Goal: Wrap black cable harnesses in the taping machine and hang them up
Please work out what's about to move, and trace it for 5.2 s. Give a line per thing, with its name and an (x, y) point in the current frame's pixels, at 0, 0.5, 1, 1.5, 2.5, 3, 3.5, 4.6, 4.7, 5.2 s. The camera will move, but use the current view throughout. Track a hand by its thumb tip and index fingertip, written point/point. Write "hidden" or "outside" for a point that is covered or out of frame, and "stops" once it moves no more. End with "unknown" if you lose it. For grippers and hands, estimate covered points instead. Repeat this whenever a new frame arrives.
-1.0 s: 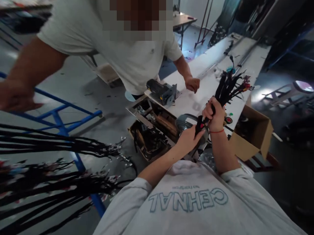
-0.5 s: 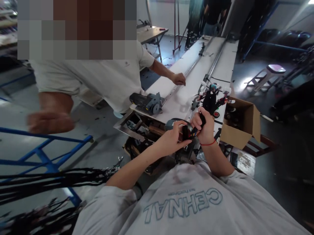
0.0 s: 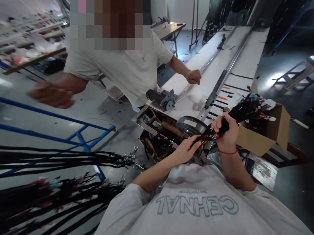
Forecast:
black cable harness with coloured connectors: (221, 127) (217, 135) (203, 130) (203, 135) (232, 127) (244, 135) (218, 138) (214, 134) (217, 134) (220, 133)
left hand: (202, 142)/(204, 142) (209, 155)/(214, 162) (204, 144)/(202, 147) (202, 139)/(205, 146) (228, 150)/(223, 151) (220, 154)/(216, 156) (220, 143)/(219, 150) (213, 146)/(213, 152) (216, 148)/(214, 154) (221, 142)/(224, 147)
right hand: (225, 113)/(223, 118) (220, 117)/(212, 124) (207, 139)/(204, 135) (208, 141)/(202, 142) (233, 111)/(230, 116) (256, 121)/(249, 125) (233, 129)/(230, 132) (219, 143)/(213, 142) (222, 140)/(215, 139) (223, 130)/(220, 131)

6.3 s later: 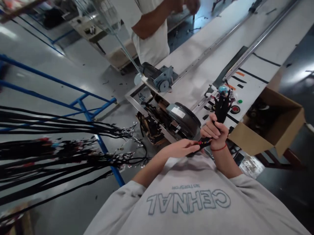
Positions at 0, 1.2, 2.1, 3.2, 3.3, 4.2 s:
black cable harness with coloured connectors: (215, 127) (236, 133) (260, 143) (254, 124) (248, 116) (227, 137)
left hand: (199, 144)/(197, 151) (205, 143)/(202, 144) (216, 147)/(213, 168) (220, 141)/(218, 144) (216, 136)/(213, 138) (212, 150)/(208, 150)
right hand: (215, 124)/(215, 122) (247, 123)/(242, 131) (295, 130)/(270, 143) (289, 97)/(270, 116) (285, 94)/(265, 112) (230, 135)/(222, 138)

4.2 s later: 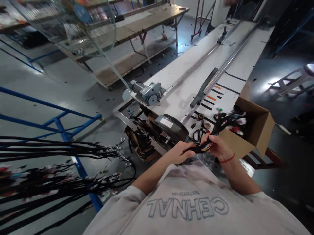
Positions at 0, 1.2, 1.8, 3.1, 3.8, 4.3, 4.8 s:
black cable harness with coloured connectors: (208, 140) (175, 150) (170, 159) hidden (161, 163) (153, 149) (159, 139)
left hand: (196, 153)/(195, 155) (163, 157)/(171, 151) (167, 154)/(174, 149) unknown
right hand: (209, 137)/(205, 141) (165, 159)/(169, 157) (159, 164)/(164, 162) unknown

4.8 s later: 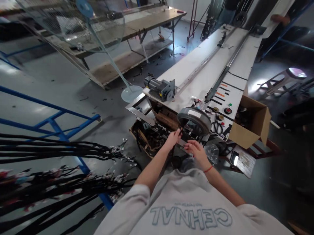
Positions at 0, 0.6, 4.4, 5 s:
black cable harness with coloured connectors: (183, 131) (183, 127) (180, 138) (184, 133)
black-handled scissors: (216, 126) (216, 126) (215, 125) (210, 118)
left hand: (181, 128)/(181, 137) (179, 128)/(179, 133) (177, 151)/(172, 156) (185, 136)/(181, 144)
right hand: (189, 143)/(188, 141) (189, 132)/(189, 131) (211, 130)/(208, 125) (221, 122)/(231, 126)

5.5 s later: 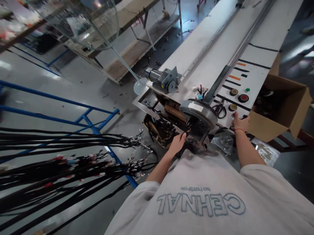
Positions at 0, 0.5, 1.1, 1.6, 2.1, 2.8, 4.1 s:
left hand: (185, 133)/(184, 141) (184, 137)/(185, 143) (186, 134)/(185, 137) (185, 133)/(186, 138) (184, 134)/(187, 139) (183, 137)/(184, 143) (183, 148)/(181, 151)

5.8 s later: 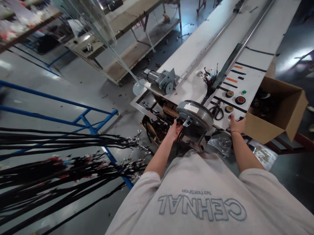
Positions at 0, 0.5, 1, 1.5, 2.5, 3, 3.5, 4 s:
black cable harness with coloured connectors: (183, 125) (182, 133) (185, 131) (185, 133) (185, 133) (187, 128) (182, 120) (183, 123)
left hand: (176, 116)/(181, 120) (179, 146)/(180, 149) (184, 137)/(184, 138) (183, 139)/(185, 140) (181, 140)/(181, 140) (184, 132)/(186, 135) (177, 117)/(177, 117) (177, 117)/(180, 122)

